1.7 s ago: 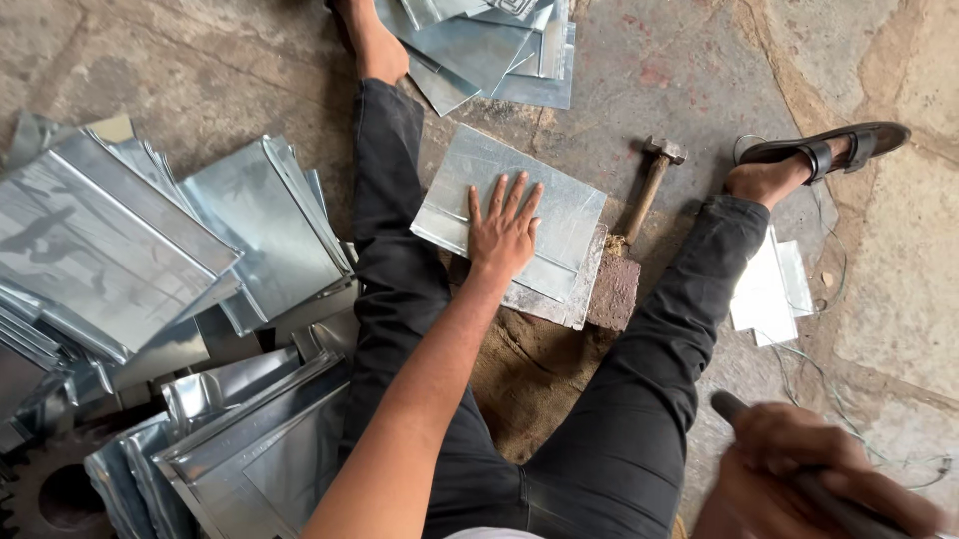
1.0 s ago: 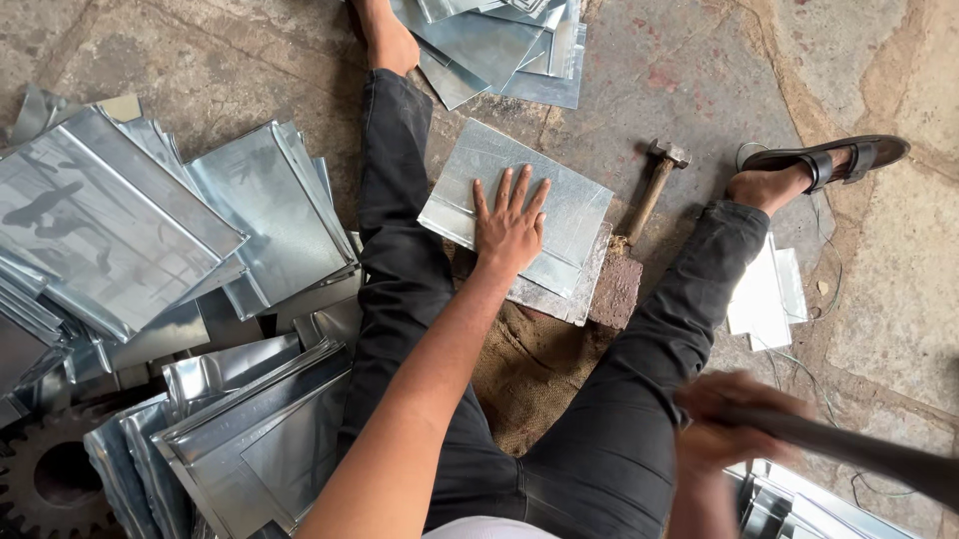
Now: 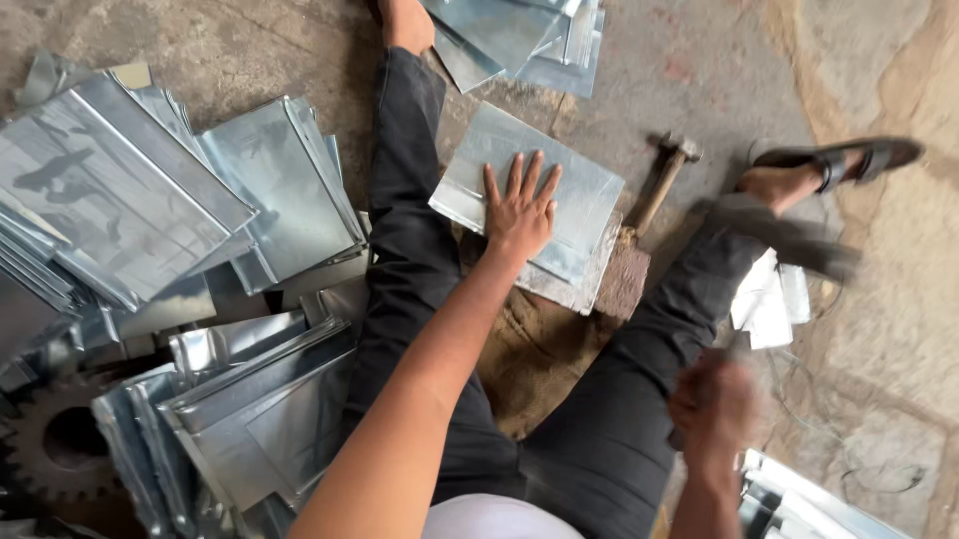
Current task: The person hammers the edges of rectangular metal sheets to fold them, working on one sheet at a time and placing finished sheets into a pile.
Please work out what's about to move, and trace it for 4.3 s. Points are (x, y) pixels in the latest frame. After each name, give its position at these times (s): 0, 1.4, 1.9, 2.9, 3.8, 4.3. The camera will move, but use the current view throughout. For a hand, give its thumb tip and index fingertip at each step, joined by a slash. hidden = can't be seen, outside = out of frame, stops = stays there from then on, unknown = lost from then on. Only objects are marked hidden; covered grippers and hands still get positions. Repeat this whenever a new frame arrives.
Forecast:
ball-peen hammer with metal handle: (752, 299) (683, 317) (883, 441) (725, 293) (643, 288) (658, 286)
right hand: (725, 381)/(694, 384) (655, 349)/(637, 360) (878, 466)/(813, 418) (697, 348)/(668, 364) (651, 322)/(640, 345) (662, 324)/(645, 346)

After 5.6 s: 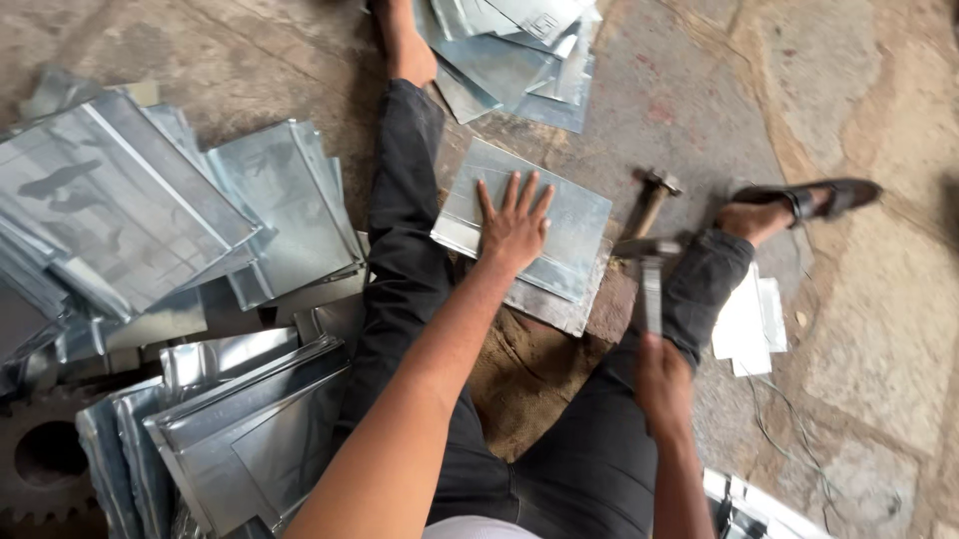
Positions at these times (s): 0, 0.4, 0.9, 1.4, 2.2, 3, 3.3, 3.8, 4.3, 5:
ball-peen hammer with metal handle: (652, 302) (644, 308) (645, 328) (623, 344) (619, 367) (620, 370) (618, 368) (626, 370) (610, 360) (673, 325)
left hand: (546, 212)/(549, 179) (540, 217)/(545, 183) (535, 225)/(539, 191) (534, 225)/(539, 190) (525, 297)/(529, 258) (522, 299)/(524, 264) (500, 252)/(496, 231) (463, 237)/(431, 218) (483, 241)/(429, 221) (486, 239)/(428, 213)
right hand: (646, 343)/(632, 366) (647, 337)/(632, 364) (637, 360)/(618, 376) (622, 370)/(607, 393) (607, 379)/(601, 402) (605, 381)/(602, 404) (605, 380)/(601, 403) (618, 389)/(604, 387) (609, 385)/(588, 395) (653, 349)/(635, 363)

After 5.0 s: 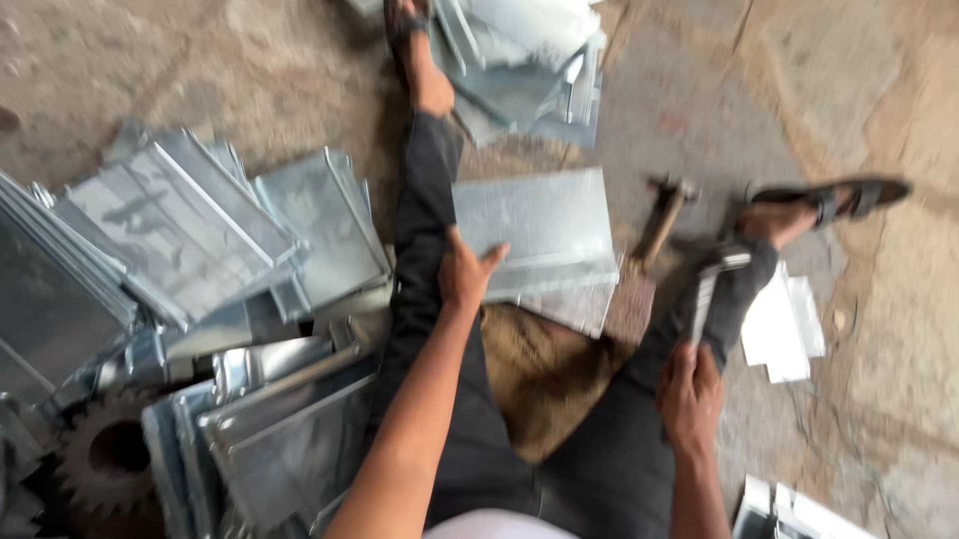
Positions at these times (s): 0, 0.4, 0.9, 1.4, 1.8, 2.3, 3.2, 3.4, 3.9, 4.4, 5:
ball-peen hammer with metal handle: (700, 314) (692, 304) (623, 322) (661, 309) (670, 299) (626, 307) (609, 315) (599, 300) (578, 318) (652, 348) (665, 370)
galvanized metal sheet with seam: (533, 235) (530, 227) (528, 230) (533, 224) (533, 222) (549, 218) (557, 224) (566, 216) (579, 217) (556, 218) (571, 306)
left hand: (507, 247)/(450, 226) (504, 242)/(448, 227) (503, 245)/(450, 231) (502, 243)/(448, 227) (505, 240)/(450, 227) (523, 228)/(472, 218) (519, 227)/(489, 220) (511, 229)/(492, 221) (519, 223)/(505, 217) (503, 231)/(487, 226) (559, 376)/(560, 378)
right hand: (682, 340)/(665, 356) (671, 339)/(653, 356) (628, 347)/(626, 361) (651, 340)/(645, 358) (653, 335)/(644, 353) (632, 336)/(628, 352) (607, 342)/(608, 359) (601, 342)/(601, 363) (584, 345)/(589, 361) (658, 375)/(638, 390) (678, 383)/(642, 388)

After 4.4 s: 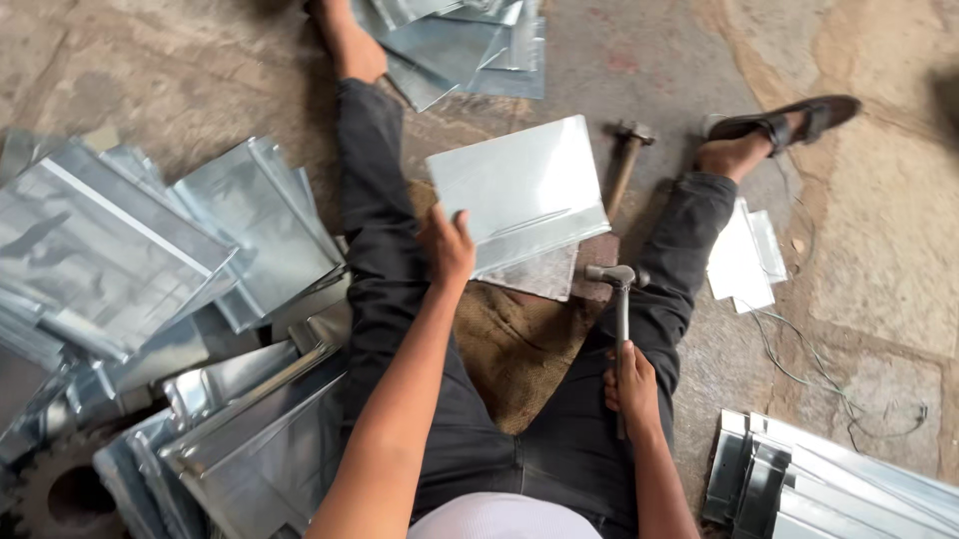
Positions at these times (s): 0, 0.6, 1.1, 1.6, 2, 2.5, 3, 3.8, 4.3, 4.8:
ball-peen hammer with metal handle: (622, 323) (635, 344) (635, 348) (632, 346) (635, 348) (621, 335) (627, 331) (637, 307) (644, 291) (590, 296)
galvanized metal sheet with seam: (518, 196) (538, 290) (524, 249) (501, 248) (484, 273) (489, 266) (487, 261) (492, 255) (488, 259) (484, 247)
left hand: (464, 214)/(447, 209) (530, 362)/(531, 364) (467, 286)/(454, 270) (470, 316)/(461, 308) (420, 272)/(390, 248) (541, 231)/(536, 191) (544, 207)/(536, 193) (552, 190)/(535, 207) (547, 180)/(534, 195) (543, 182)/(530, 204)
right hand: (629, 350)/(610, 367) (649, 357)/(614, 364) (642, 364)/(615, 372) (618, 362)/(606, 371) (608, 374)/(617, 372) (595, 364)/(610, 361) (626, 354)/(611, 357) (715, 380)/(684, 387) (645, 337)/(627, 365) (612, 334)/(604, 364)

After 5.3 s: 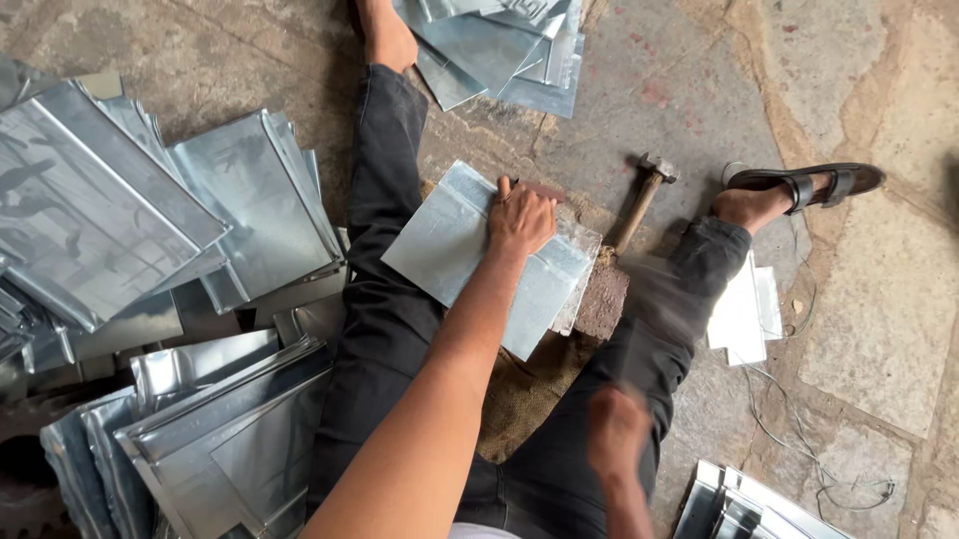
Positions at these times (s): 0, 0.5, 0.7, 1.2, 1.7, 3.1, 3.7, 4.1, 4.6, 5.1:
ball-peen hammer with metal handle: (644, 347) (734, 433) (611, 327) (622, 338) (618, 343) (609, 351) (799, 450) (582, 325) (647, 352) (778, 404)
galvanized metal sheet with seam: (487, 259) (486, 264) (484, 261) (484, 259) (481, 268) (503, 310) stops
left hand: (549, 206)/(533, 227) (547, 210)/(535, 225) (553, 206)/(535, 229) (553, 200)/(537, 219) (549, 210)/(536, 208) (546, 246)/(541, 203) (551, 329)/(516, 255) stops
right hand: (618, 386)/(598, 403) (669, 435)/(640, 407) (616, 382)/(601, 404) (632, 388)/(614, 413) (616, 388)/(602, 412) (619, 390)/(594, 411) (770, 435)/(726, 416) (615, 368)/(607, 381) (620, 380)/(607, 386) (690, 414)/(663, 391)

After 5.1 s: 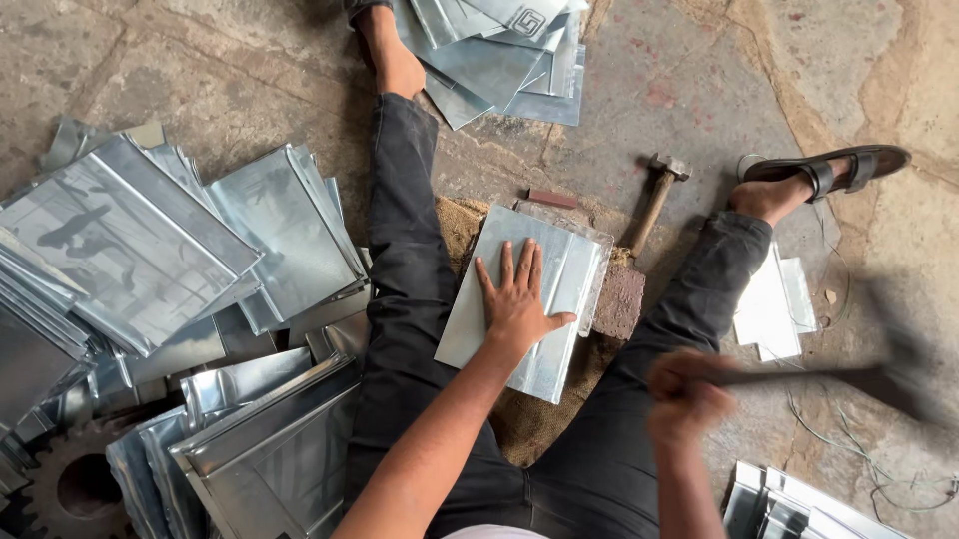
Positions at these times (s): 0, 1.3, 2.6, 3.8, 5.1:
ball-peen hammer with metal handle: (802, 374) (651, 338) (621, 328) (609, 315) (622, 341)
shiny metal sheet with folded edge: (247, 380) (247, 380) (247, 380) (227, 380) (160, 341)
left hand: (573, 319)/(535, 245) (492, 288)/(461, 252) (327, 289)/(318, 278) (274, 399)/(274, 385) (101, 359)/(59, 318)
right hand: (711, 389)/(684, 368) (619, 373)/(616, 377) (595, 367)/(597, 369) (581, 360)/(586, 368) (598, 357)/(600, 366)

